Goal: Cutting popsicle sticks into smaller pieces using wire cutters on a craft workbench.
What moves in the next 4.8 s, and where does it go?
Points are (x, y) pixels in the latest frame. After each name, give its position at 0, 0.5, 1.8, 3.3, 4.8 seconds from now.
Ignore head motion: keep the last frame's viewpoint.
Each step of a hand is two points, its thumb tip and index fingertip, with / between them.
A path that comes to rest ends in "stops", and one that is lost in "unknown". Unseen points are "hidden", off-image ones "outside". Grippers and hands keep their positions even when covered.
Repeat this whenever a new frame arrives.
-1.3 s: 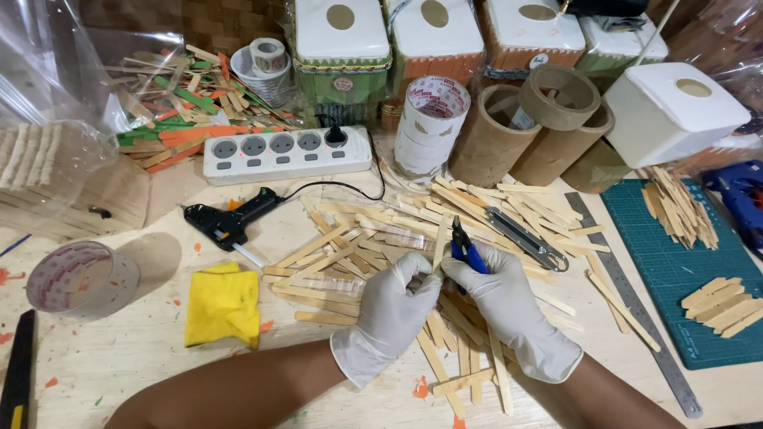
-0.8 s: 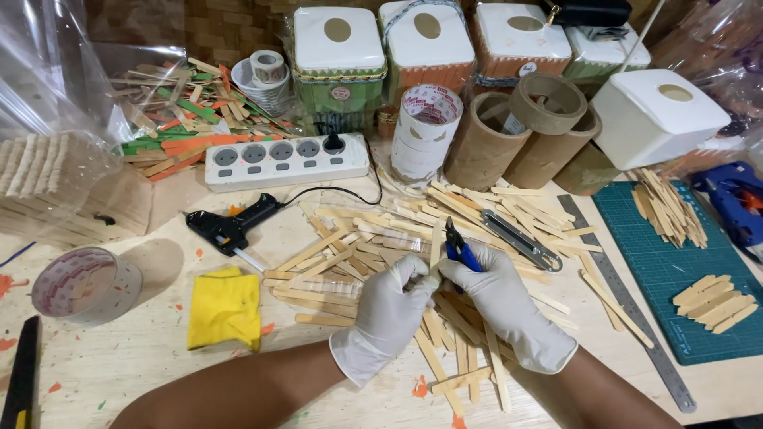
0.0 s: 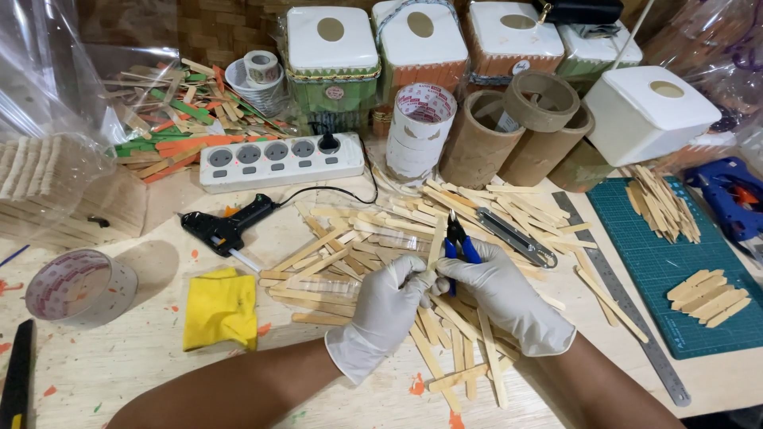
blue-handled wire cutters: (458, 243) (456, 243) (462, 240) (461, 244) (475, 234)
plain wooden popsicle stick: (435, 248) (435, 247) (436, 243) (435, 245) (426, 232)
right hand: (433, 265)/(437, 269) (424, 266)/(428, 261) (441, 257)/(441, 252) (427, 254)/(434, 257) (457, 245)/(452, 238)

